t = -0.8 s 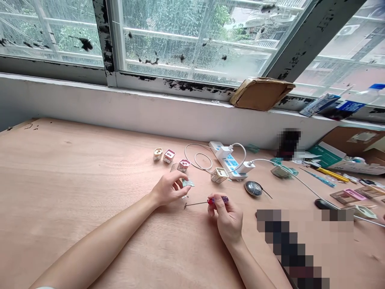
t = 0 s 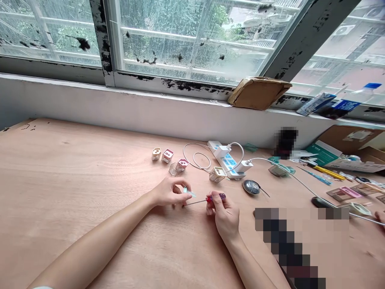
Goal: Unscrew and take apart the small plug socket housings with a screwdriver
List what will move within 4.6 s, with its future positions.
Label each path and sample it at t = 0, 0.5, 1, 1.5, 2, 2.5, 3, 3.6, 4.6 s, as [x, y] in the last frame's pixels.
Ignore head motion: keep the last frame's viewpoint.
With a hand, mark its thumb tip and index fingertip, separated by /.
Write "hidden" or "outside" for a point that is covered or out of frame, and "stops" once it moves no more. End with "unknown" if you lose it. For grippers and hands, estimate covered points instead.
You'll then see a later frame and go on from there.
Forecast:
small translucent teal socket housing: [188, 191] [188, 193] [182, 178] [181, 177] [181, 177] [186, 189] [186, 188] [186, 187] [183, 177]
left hand: [194, 196]/[189, 194] [193, 199]/[189, 196] [188, 180]/[184, 178] [187, 178]/[183, 176] [186, 178]/[183, 175] [189, 193]/[187, 190] [189, 192]/[187, 188] [189, 191]/[186, 188] [185, 180]/[184, 177]

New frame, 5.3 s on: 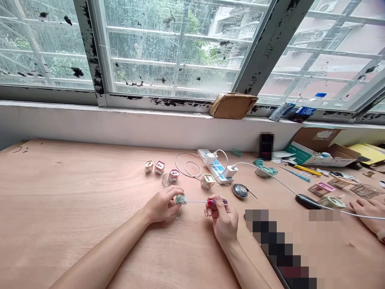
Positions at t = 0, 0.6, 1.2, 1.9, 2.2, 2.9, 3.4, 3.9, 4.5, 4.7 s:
left hand: [176, 205]/[185, 196] [178, 204]/[185, 200] [178, 198]/[180, 195] [177, 196]/[178, 193] [178, 199]/[180, 197] [178, 201]/[180, 199] [178, 203]/[180, 201] [179, 203]/[181, 200] [179, 203]/[181, 200] [179, 203]/[182, 197]
right hand: [217, 195]/[210, 199] [216, 198]/[210, 199] [219, 195]/[212, 198] [207, 196]/[203, 200] [216, 196]/[211, 199] [214, 197]/[208, 197] stops

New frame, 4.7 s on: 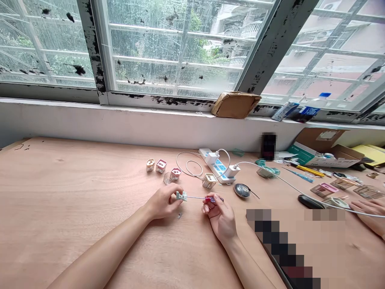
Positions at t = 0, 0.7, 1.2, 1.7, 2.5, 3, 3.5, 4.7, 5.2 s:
screwdriver with red and purple handle: [207, 200] [210, 199] [212, 199] [212, 200] [202, 206] [202, 207] [201, 206] [200, 203] [200, 202]
small metal contact piece: [180, 216] [180, 216] [180, 216] [180, 216] [180, 216] [179, 214] [179, 212] [178, 206] hidden
left hand: [180, 202]/[184, 196] [180, 199]/[183, 196] [179, 197]/[184, 195] [179, 195]/[184, 193] [179, 195]/[184, 193] [180, 196]/[184, 193] [185, 204]/[184, 201] [182, 193]/[179, 190] [182, 199]/[183, 197]
right hand: [214, 195]/[209, 196] [218, 194]/[213, 195] [220, 194]/[214, 195] [219, 195]/[214, 195] [206, 198]/[203, 204] [204, 197]/[202, 204] [205, 197]/[201, 205] [204, 195]/[201, 202] [203, 196]/[200, 201]

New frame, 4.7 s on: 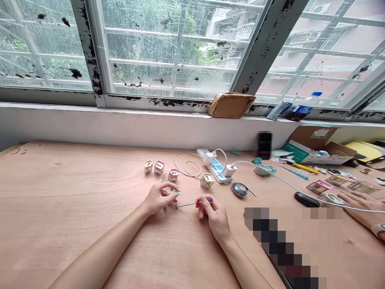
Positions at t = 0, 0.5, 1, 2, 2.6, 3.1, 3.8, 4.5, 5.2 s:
left hand: [180, 193]/[177, 191] [180, 200]/[181, 198] [181, 203]/[182, 200] [178, 198]/[181, 195] [177, 199]/[181, 196] [178, 196]/[179, 194] [178, 196]/[179, 193] [177, 196]/[178, 193] [178, 191]/[176, 189]

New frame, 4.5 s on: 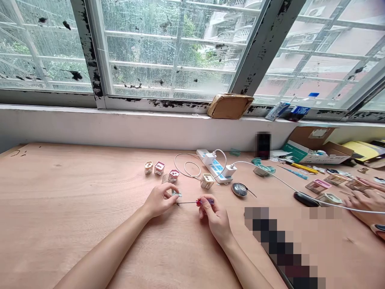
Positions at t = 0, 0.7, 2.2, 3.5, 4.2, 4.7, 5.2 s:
screwdriver with red and purple handle: [199, 202] [199, 202] [209, 200] [203, 202] stops
small metal contact piece: [178, 205] [178, 205] [193, 218] stops
left hand: [178, 197]/[178, 194] [178, 192]/[177, 190] [179, 204]/[183, 195] [181, 202]/[183, 194] [180, 196]/[178, 189] [182, 202]/[180, 195] [182, 205]/[181, 198]
right hand: [202, 198]/[200, 202] [202, 197]/[200, 201] [216, 196]/[210, 197] [206, 193]/[203, 200] [203, 194]/[203, 203] [201, 195]/[207, 211] [201, 195]/[207, 211]

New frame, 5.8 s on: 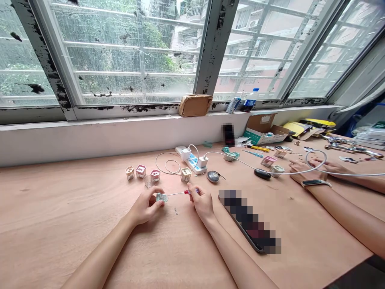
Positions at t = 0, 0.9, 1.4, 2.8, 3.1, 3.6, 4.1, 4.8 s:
screwdriver with red and purple handle: [186, 192] [192, 197] [190, 197] stops
small translucent teal socket housing: [162, 197] [160, 195] [160, 195] [171, 207] [171, 206] [172, 206] [169, 202] [168, 203]
left hand: [164, 202]/[163, 196] [162, 197]/[161, 192] [162, 197]/[161, 192] [172, 211]/[174, 203] [171, 211]/[174, 201] [171, 210]/[174, 200] [171, 206]/[171, 198] [168, 207]/[170, 199]

